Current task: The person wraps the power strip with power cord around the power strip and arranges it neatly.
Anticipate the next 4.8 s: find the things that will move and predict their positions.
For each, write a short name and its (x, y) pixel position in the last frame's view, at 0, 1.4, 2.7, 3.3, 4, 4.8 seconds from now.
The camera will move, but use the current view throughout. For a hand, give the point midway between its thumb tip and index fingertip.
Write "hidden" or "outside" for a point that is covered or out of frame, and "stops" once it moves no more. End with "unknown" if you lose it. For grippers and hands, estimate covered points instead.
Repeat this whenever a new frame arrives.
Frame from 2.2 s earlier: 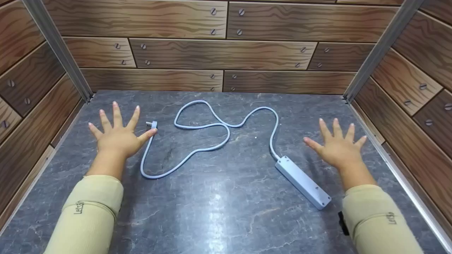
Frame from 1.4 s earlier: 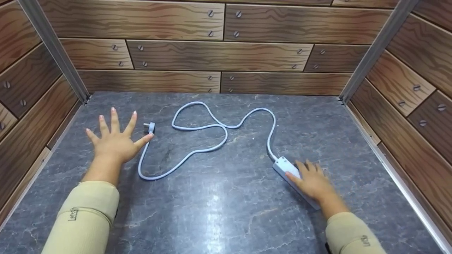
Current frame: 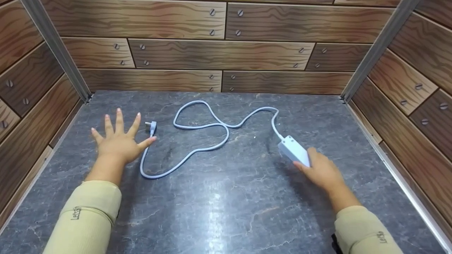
light blue power strip with cord: (302, 158) (261, 150) (238, 136) (257, 126) (272, 147) (263, 165)
left hand: (157, 129) (235, 118) unknown
right hand: (305, 163) (265, 158) (247, 147) (267, 136) (280, 151) (271, 162)

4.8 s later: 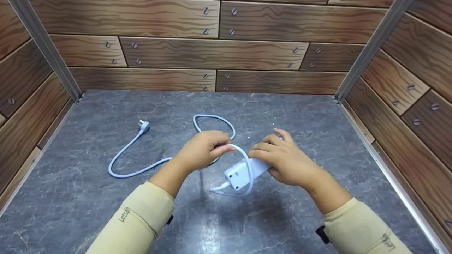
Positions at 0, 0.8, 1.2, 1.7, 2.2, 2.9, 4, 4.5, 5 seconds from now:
light blue power strip with cord: (256, 167) (243, 145) (258, 121) (293, 106) (312, 108) (300, 128) (263, 159) (260, 160) (251, 143)
left hand: (235, 153) (235, 148) (235, 149) (235, 153) (236, 166) (241, 162) (223, 121) (210, 127) (222, 139)
right hand: (264, 163) (253, 151) (269, 130) (300, 123) (320, 123) (311, 137) (273, 156) (272, 160) (266, 145)

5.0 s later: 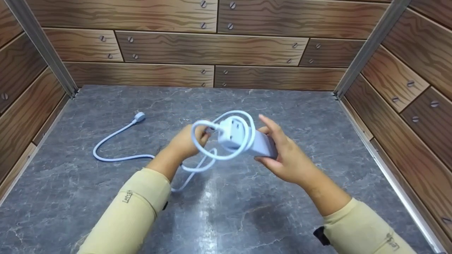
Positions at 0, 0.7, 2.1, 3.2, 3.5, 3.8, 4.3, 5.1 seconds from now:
light blue power strip with cord: (249, 140) (268, 113) (262, 112) (303, 96) (305, 97) (297, 100) (289, 104) (278, 111)
left hand: (219, 136) (220, 145) (221, 148) (171, 166) (169, 138) (172, 121) (168, 127) (191, 190)
right hand: (263, 142) (279, 122) (273, 124) (310, 108) (313, 109) (307, 111) (298, 115) (289, 121)

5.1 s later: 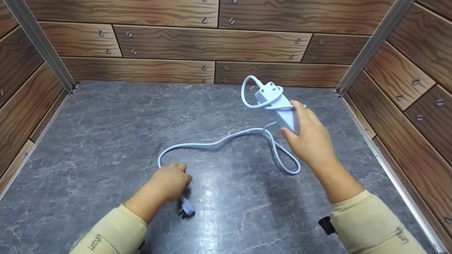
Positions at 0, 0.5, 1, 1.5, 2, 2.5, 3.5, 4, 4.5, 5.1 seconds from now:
light blue power strip with cord: (280, 109) (283, 107) (281, 108) (282, 107) (274, 110) (272, 108) (243, 115) (271, 101) (292, 93) (300, 90)
left hand: (192, 188) (181, 170) (175, 135) (154, 137) (162, 135) (200, 158) (257, 137) (241, 138) (238, 148) (231, 159)
right hand: (291, 119) (294, 118) (293, 119) (293, 119) (285, 120) (284, 119) (259, 123) (284, 111) (302, 105) (311, 103)

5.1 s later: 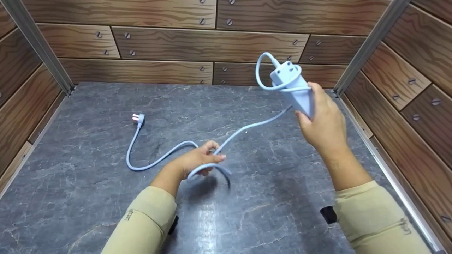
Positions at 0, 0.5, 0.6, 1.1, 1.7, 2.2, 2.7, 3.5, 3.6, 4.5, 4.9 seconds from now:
light blue power strip with cord: (297, 90) (299, 95) (302, 96) (314, 93) (320, 93) (312, 101) (294, 111) (276, 111) (276, 110) (284, 106) (288, 110)
left hand: (228, 159) (214, 167) (211, 156) (166, 138) (146, 147) (162, 142) (179, 150) (252, 160) (255, 160) (223, 153) (227, 168)
right hand: (307, 103) (309, 107) (311, 108) (324, 106) (329, 106) (321, 113) (305, 122) (288, 122) (288, 122) (297, 117) (301, 123)

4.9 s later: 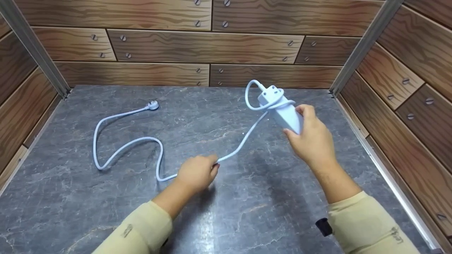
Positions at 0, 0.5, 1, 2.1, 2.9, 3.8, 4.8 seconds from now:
light blue power strip with cord: (283, 111) (283, 118) (277, 129) (255, 167) (267, 126) (264, 108) (268, 109)
left hand: (223, 169) (222, 173) (221, 155) (222, 120) (205, 130) (221, 173) (227, 182)
right hand: (296, 123) (295, 130) (294, 137) (265, 166) (275, 142) (277, 123) (280, 122)

